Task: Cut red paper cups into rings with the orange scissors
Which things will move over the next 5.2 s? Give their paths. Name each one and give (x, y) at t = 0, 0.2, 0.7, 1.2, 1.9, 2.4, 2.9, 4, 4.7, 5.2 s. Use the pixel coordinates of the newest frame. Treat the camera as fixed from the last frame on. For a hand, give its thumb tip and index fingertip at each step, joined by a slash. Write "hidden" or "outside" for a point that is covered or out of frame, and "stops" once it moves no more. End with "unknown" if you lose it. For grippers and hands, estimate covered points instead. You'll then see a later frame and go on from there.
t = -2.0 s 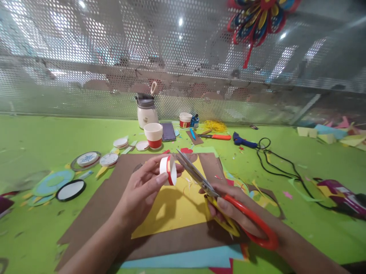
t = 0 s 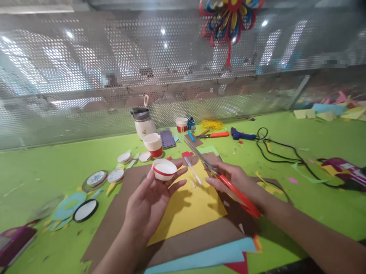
large scissors with orange and yellow handles: (219, 177) (222, 178) (221, 189) (224, 174) (221, 184) (214, 197) (214, 172) (232, 196) stops
short red and white paper cup base: (164, 170) (163, 169) (160, 171) (163, 172) (189, 191) (201, 202) (184, 183) (170, 174) (172, 175) (173, 176)
left hand: (157, 170)/(168, 159) (153, 168)/(162, 163) (154, 169)/(167, 169) (158, 168)/(172, 171) (183, 178)/(193, 187) (195, 187)/(205, 191) (185, 183)/(183, 171) (174, 178)/(175, 162) (173, 180)/(175, 162) (174, 181)/(177, 164)
right hand: (203, 183)/(203, 171) (207, 186)/(203, 171) (208, 199)/(202, 189) (212, 183)/(208, 169) (209, 190)/(205, 172) (199, 201)/(196, 181) (201, 183)/(197, 167) (229, 214)/(213, 188) (228, 216)/(215, 195) (229, 219)/(214, 194)

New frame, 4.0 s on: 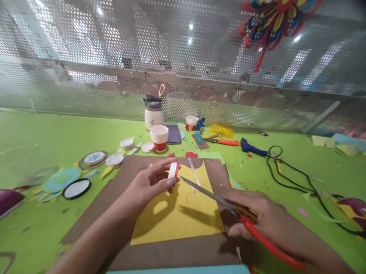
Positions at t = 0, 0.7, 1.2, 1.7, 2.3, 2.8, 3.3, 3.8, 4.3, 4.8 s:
left hand: (177, 178)/(180, 160) (176, 180)/(181, 161) (177, 182)/(183, 164) (178, 182)/(183, 164) (178, 186)/(183, 163) (177, 186)/(182, 166) (178, 182)/(183, 166) (179, 178)/(183, 163) (178, 180)/(183, 166) (178, 181)/(182, 165)
right hand: (229, 232)/(216, 198) (227, 235)/(216, 207) (228, 238)/(216, 205) (227, 236)/(220, 216) (228, 237)/(218, 217) (227, 236)/(217, 215) (228, 236)/(219, 215) (225, 235)/(216, 211) (225, 238)/(223, 222) (225, 237)/(220, 218)

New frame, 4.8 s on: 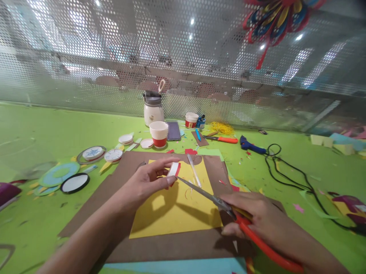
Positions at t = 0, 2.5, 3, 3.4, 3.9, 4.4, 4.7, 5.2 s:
large scissors with orange and yellow handles: (233, 215) (238, 218) (239, 219) stops
left hand: (176, 176)/(181, 161) (171, 182)/(177, 162) (168, 181)/(177, 161) (168, 183)/(178, 164) stops
right hand: (222, 232)/(218, 213) (228, 225)/(231, 230) (224, 235)/(230, 237) (224, 234)/(235, 238) (224, 235)/(224, 233) (224, 234)/(232, 241) (224, 235)/(235, 243) (226, 231)/(228, 240)

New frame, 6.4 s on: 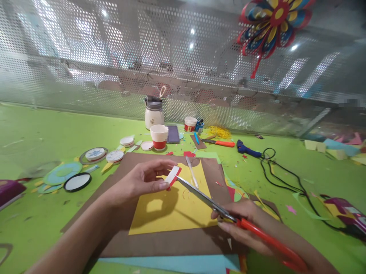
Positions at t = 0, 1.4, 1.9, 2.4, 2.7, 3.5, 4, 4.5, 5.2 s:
large scissors with orange and yellow handles: (235, 220) (227, 216) stops
left hand: (170, 185)/(179, 167) (170, 177)/(173, 160) (176, 181)/(178, 159) (180, 183)/(181, 162) (181, 183)/(181, 163) (182, 180)/(180, 163) (182, 180)/(180, 163) (182, 179)/(177, 163) (178, 173)/(177, 161)
right hand: (220, 225)/(222, 235) (219, 218)/(219, 228) (217, 218)/(214, 224) (214, 218)/(214, 226) (214, 218)/(217, 226) (211, 218)/(209, 223) (212, 219)/(214, 227) (211, 219)/(214, 227) (215, 221)/(212, 224)

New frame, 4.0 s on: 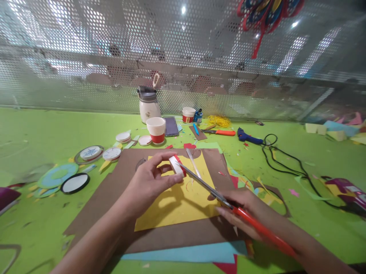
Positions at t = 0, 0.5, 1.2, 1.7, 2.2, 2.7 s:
left hand: (184, 174)/(180, 157) (183, 173)/(177, 156) (179, 168)/(177, 155) (178, 167)/(175, 154) (180, 172)/(177, 154) (180, 172)/(176, 155)
right hand: (217, 210)/(219, 217) (216, 210)/(219, 217) (220, 211)/(217, 214) (231, 210)/(215, 208) (238, 215)/(217, 205) (236, 215)/(216, 205)

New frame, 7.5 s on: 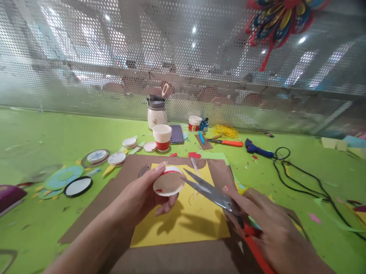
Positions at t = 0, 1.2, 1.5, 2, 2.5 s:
large scissors with orange and yellow handles: (238, 215) (233, 221) stops
short red and white paper cup base: (169, 182) (175, 189) (175, 192) stops
left hand: (168, 164)/(184, 182) (177, 169)/(186, 196) (178, 170)/(187, 198) stops
right hand: (244, 218)/(224, 193) (228, 222)/(214, 210) (228, 224)/(214, 210) (226, 222)/(212, 205) (239, 222)/(217, 203)

